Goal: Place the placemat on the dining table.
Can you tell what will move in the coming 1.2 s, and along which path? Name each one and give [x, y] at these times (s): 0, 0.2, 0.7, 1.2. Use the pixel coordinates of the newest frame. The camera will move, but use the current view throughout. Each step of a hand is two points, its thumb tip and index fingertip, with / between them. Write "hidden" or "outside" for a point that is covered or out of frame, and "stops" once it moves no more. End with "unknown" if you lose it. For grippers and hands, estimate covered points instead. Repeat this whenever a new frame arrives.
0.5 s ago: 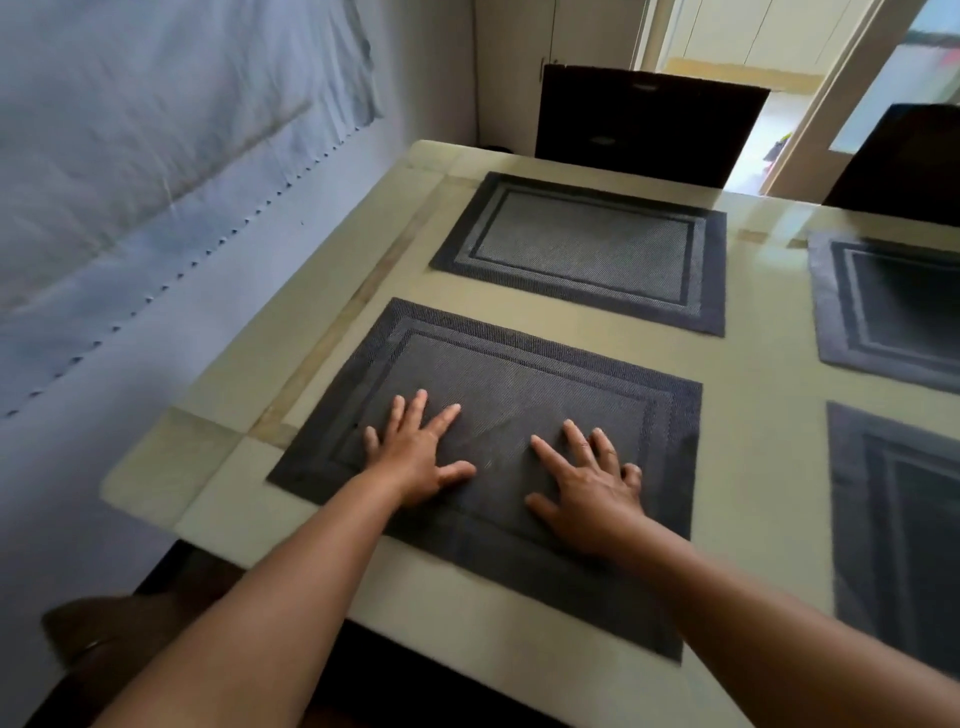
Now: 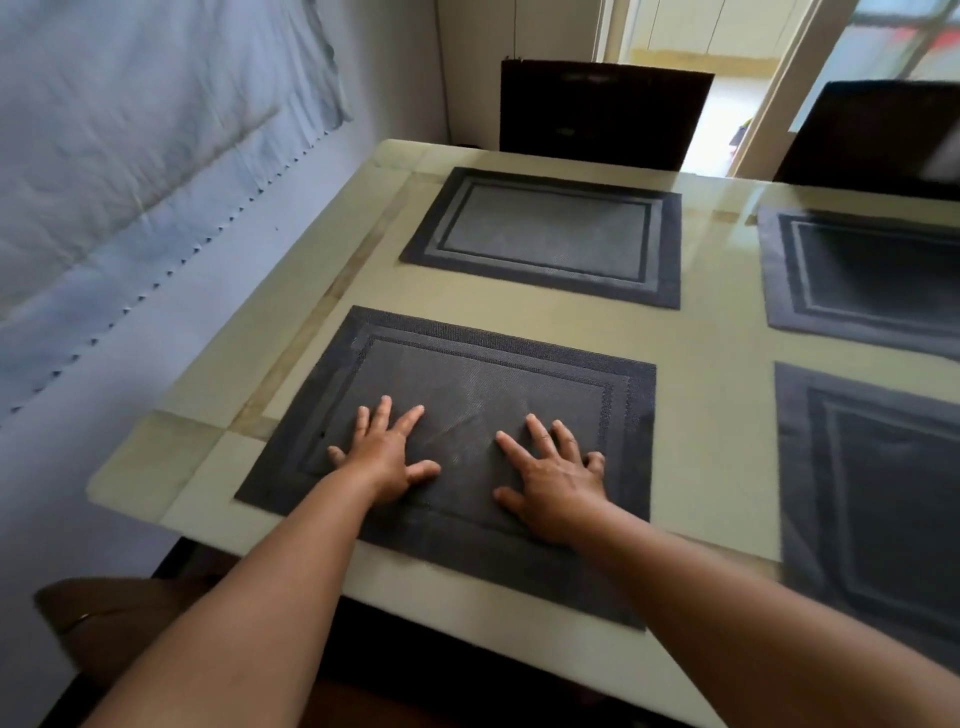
dark gray placemat: [462, 438] [440, 432] [393, 410] [393, 410]
left hand: [435, 463]/[418, 401] [490, 453]/[470, 389] [819, 528]/[804, 466] [957, 614]/[926, 535]
right hand: [493, 488]/[497, 427] [528, 462]/[532, 404] [845, 521]/[823, 475] outside

